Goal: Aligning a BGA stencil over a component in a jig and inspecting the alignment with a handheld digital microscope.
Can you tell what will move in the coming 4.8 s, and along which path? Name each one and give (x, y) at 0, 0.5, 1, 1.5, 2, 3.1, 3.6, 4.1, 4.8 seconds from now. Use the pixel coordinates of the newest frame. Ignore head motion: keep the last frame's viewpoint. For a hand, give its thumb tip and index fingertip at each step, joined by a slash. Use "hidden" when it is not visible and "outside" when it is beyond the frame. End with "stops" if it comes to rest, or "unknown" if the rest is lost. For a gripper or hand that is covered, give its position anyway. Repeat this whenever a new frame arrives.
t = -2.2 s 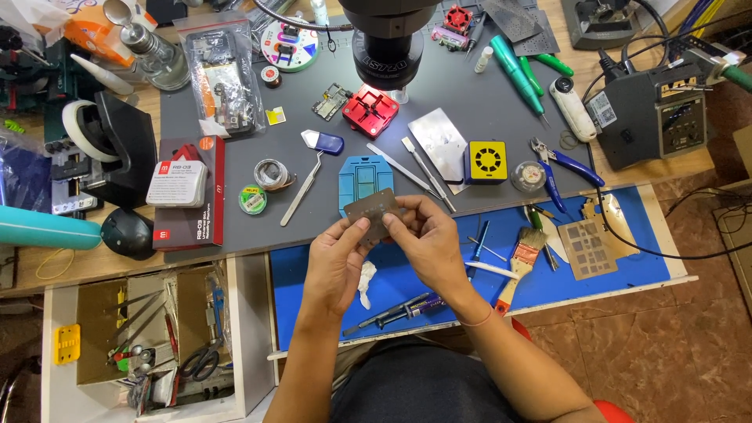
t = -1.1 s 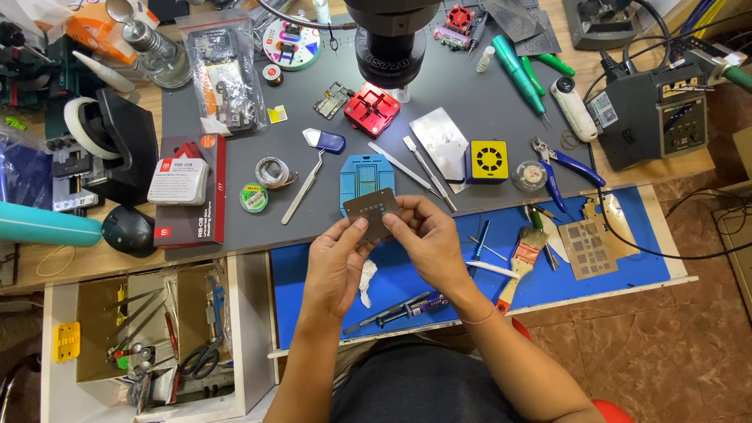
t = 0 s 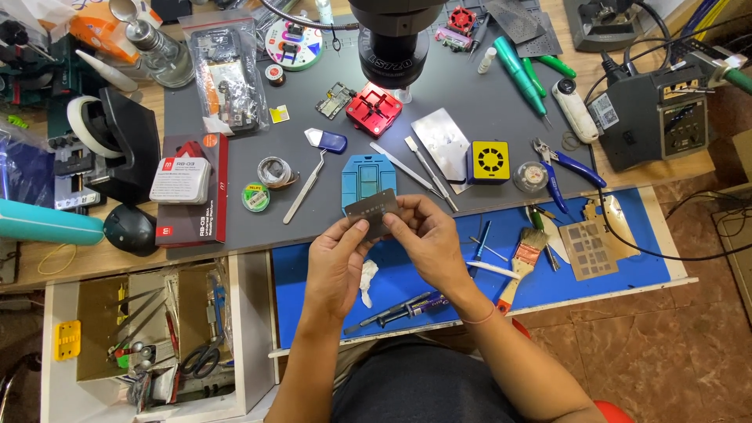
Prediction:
brown metal BGA stencil: (374, 215) (373, 217) (373, 223) (377, 227) (372, 231) (373, 229) (376, 225) (376, 220) (379, 229)
left hand: (365, 223)/(367, 206) (367, 222)/(368, 208) (375, 232)/(350, 197) (374, 235)/(375, 224) (369, 229)/(373, 223) (370, 228)/(376, 224) (348, 224)/(367, 210) (378, 229)/(377, 216) (375, 234)/(377, 231)
right hand: (383, 215)/(388, 203) (384, 221)/(389, 207) (377, 229)/(381, 224) (383, 230)/(383, 234) (379, 231)/(390, 241) (386, 226)/(395, 231) (387, 219)/(394, 224) (390, 216)/(396, 226) (386, 227)/(391, 241)

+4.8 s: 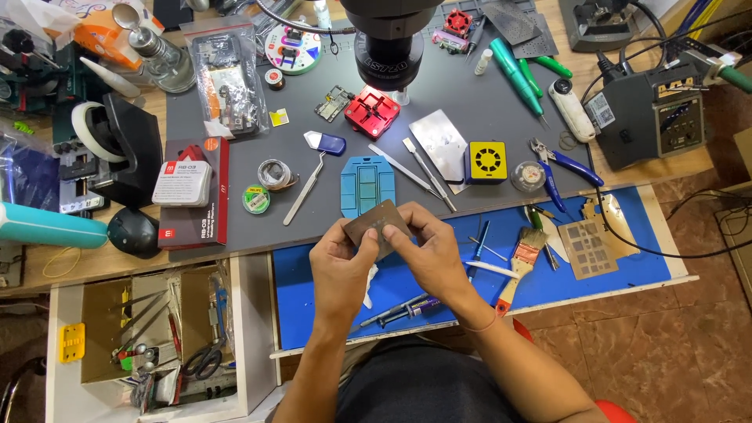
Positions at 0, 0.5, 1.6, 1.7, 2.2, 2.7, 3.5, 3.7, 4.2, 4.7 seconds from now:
brown metal BGA stencil: (377, 229) (378, 238) (380, 246) (373, 246) (325, 231) (342, 231) (359, 224) (360, 224) (365, 221) (398, 200)
left hand: (373, 234)/(375, 231) (375, 242)/(379, 234) (379, 248)/(380, 239) (370, 246)/(372, 238) (324, 230)/(325, 213) (340, 228)/(341, 213) (345, 225)/(347, 216) (344, 224)/(347, 214) (316, 222)/(349, 208) (379, 217)/(338, 192)
right hand: (384, 226)/(388, 241) (385, 233)/(390, 245) (384, 248)/(393, 254) (383, 248)/(388, 256) (370, 227)/(357, 210) (372, 236)/(372, 220) (382, 228)/(380, 220) (382, 227)/(380, 219) (387, 224)/(387, 216) (421, 206)/(422, 199)

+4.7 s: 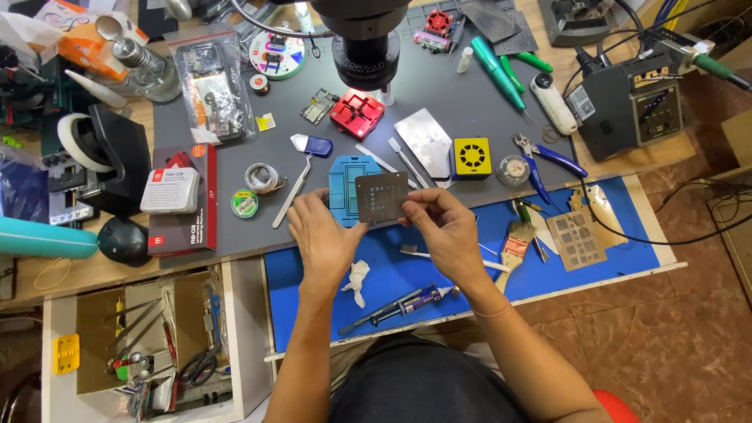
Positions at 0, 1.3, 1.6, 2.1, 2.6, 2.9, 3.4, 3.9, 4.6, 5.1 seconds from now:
brown metal BGA stencil: (383, 197) (364, 215) (364, 215) (406, 187) (422, 188) (422, 189) (421, 181) (401, 194) (404, 193) (397, 194)
light blue octagonal jig: (356, 190) (358, 191) (359, 192) (337, 198) stops
tiny square chip: hidden (393, 262) (393, 262) (393, 262) (380, 247) (372, 238) (359, 222) (340, 205) stops
left hand: (368, 217)/(325, 193) (329, 214)/(336, 194) (332, 216)/(339, 196) (314, 200)/(291, 182) (402, 266)/(394, 260) (401, 265)/(395, 262) (356, 228)/(356, 220) (334, 209)/(338, 204) stops
right hand: (405, 203)/(407, 196) (383, 218)/(387, 213) (383, 219)/(388, 216) (425, 196)/(428, 192) (442, 197)/(445, 193) (442, 199)/(445, 195) (434, 201)/(437, 196) (420, 210)/(422, 206) (423, 210)/(425, 205) (415, 210)/(418, 207)

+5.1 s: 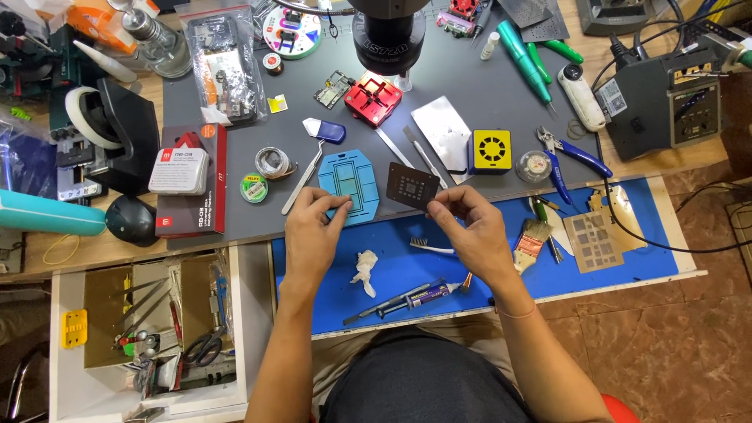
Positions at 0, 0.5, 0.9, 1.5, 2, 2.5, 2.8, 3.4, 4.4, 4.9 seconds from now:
brown metal BGA stencil: (412, 187) (385, 178) (402, 202) (412, 205) (419, 205) (372, 240) (370, 241) (369, 214) stops
light blue octagonal jig: (349, 187) (349, 187) (360, 214) (362, 220) (362, 221) (364, 222) (362, 222) (368, 192) (366, 190) (365, 185)
tiny square chip: (350, 201) (349, 202) (365, 228) hidden hidden hidden hidden hidden hidden hidden
left hand: (347, 203)/(348, 199) (331, 213)/(322, 201) (365, 239)/(333, 224) (364, 236)/(344, 227) (359, 238)/(344, 227) (340, 236)/(359, 224) (340, 239)/(359, 221) (338, 211)/(353, 182) (373, 225)/(361, 191) (372, 218)/(359, 186)
right hand: (431, 205)/(433, 201) (401, 198)/(396, 197) (419, 219)/(411, 222) (432, 222)/(429, 222) (437, 220)/(435, 220) (397, 243)/(396, 239) (394, 244)/(392, 240) (396, 220)/(399, 217) (392, 222)/(399, 220) (390, 217)/(398, 215)

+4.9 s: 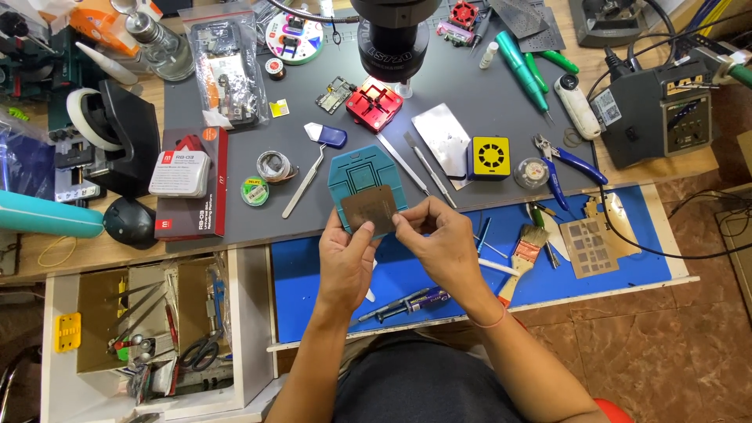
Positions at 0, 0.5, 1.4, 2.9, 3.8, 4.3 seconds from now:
brown metal BGA stencil: (370, 213) (369, 212) (375, 221) (371, 232) (369, 228) (365, 205)
light blue octagonal jig: (367, 189) (365, 189) (372, 200) (370, 207) (366, 202) (350, 191)
left hand: (374, 221)/(361, 189) (371, 220)/(361, 193) (361, 223)/(362, 199) (354, 231)/(361, 201) (353, 227)/(359, 200) (350, 215)/(335, 186)
right hand: (392, 220)/(399, 219) (391, 218)/(399, 218) (387, 211)/(397, 193) (384, 225)/(394, 203) (387, 219)/(390, 197) (387, 218)/(399, 196)

